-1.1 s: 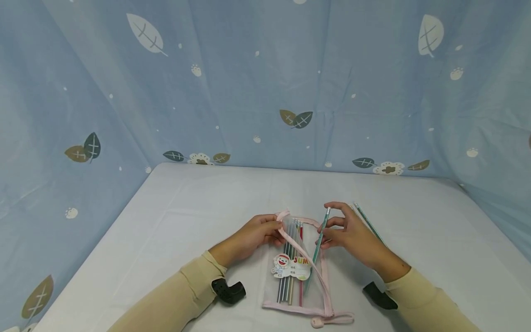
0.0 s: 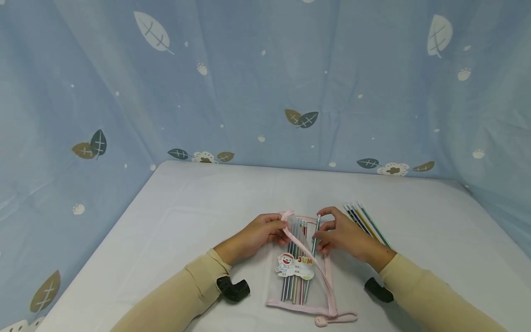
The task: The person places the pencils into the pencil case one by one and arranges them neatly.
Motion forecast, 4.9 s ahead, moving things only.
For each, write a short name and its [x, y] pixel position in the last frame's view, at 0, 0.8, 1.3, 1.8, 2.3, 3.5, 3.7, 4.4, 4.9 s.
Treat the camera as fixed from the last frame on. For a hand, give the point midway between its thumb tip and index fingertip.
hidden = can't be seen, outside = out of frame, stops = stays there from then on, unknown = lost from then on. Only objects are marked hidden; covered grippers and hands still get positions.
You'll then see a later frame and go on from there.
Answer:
right hand: [315, 225] [306, 230] [303, 231] [304, 231] [319, 226] [348, 222] [350, 222] [350, 226] [349, 231]

